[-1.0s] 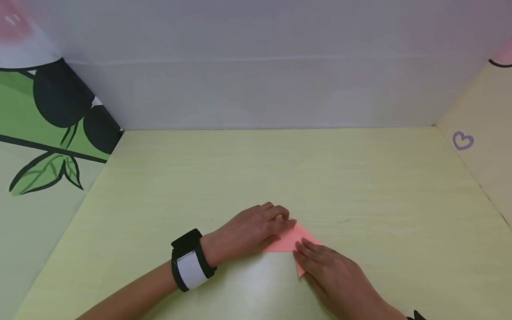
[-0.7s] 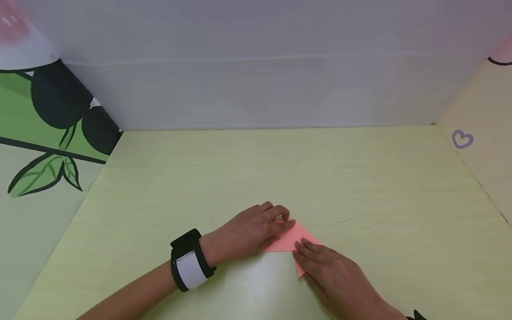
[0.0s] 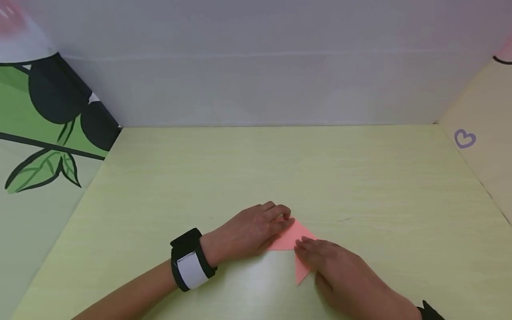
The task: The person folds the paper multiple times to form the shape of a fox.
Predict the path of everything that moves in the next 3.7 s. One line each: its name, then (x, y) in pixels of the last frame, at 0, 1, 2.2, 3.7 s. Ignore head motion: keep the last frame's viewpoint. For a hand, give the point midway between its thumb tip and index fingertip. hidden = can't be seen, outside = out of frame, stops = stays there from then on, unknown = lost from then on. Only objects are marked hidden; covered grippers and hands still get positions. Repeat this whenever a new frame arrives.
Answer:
right hand: (297, 259) (300, 228) (321, 251) (330, 243)

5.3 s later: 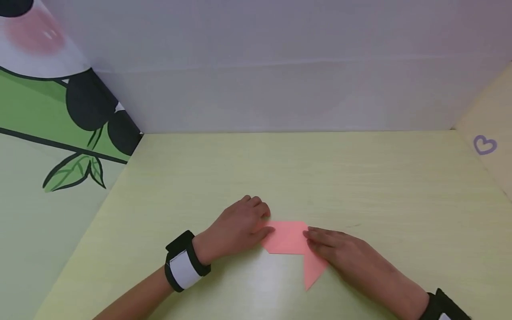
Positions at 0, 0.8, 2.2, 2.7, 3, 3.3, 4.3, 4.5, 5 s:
pink origami paper: (297, 244) (295, 243) (302, 254) stops
left hand: (259, 225) (260, 229) (276, 265) (277, 267) (274, 264) (277, 264) (283, 270) (287, 276) (279, 255)

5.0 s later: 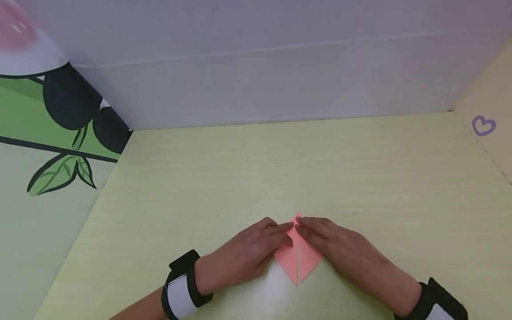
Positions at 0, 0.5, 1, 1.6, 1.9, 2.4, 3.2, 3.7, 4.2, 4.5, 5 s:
left hand: (275, 247) (279, 233) (281, 221) (278, 222) (276, 221) (269, 228) (251, 240) (244, 248) (242, 251) (244, 253) (249, 250)

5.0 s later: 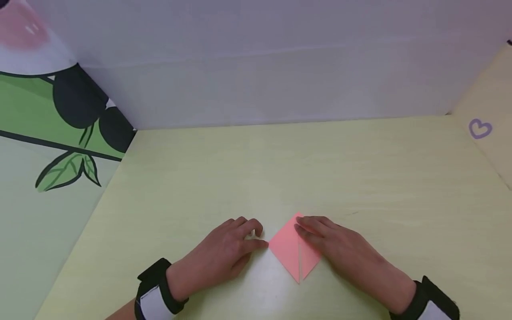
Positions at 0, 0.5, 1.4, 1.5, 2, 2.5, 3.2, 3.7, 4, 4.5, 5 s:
pink origami paper: (298, 247) (298, 248) (298, 247) (298, 247) (298, 248) (297, 247) (300, 238) (302, 209) (308, 194) (308, 209) (304, 221)
left hand: (249, 247) (256, 245) (287, 208) (289, 209) (291, 215) (290, 215) (289, 204) (289, 188) (288, 186) (289, 219) (290, 244)
right hand: (302, 239) (302, 237) (302, 238) (303, 237) (302, 237) (301, 237) (313, 228) (329, 215) (340, 213) (341, 214) (318, 240)

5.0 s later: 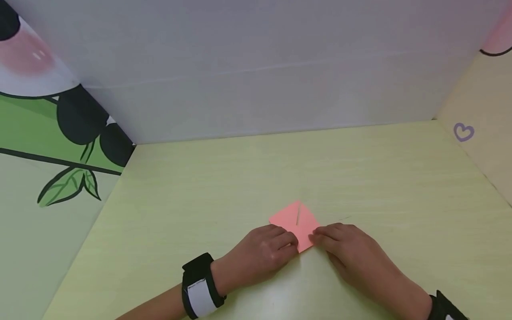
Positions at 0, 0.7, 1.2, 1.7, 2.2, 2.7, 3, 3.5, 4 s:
left hand: (284, 248) (281, 256) (277, 256) (278, 254) (274, 252) stops
right hand: (311, 244) (310, 252) (310, 253) (305, 261) (308, 258) (319, 250) (329, 242) (335, 237) (315, 248)

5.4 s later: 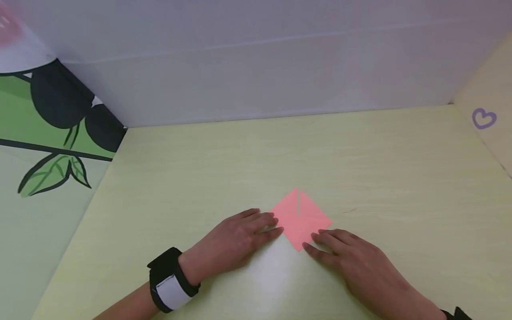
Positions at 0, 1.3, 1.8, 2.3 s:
left hand: (262, 236) (251, 218) stops

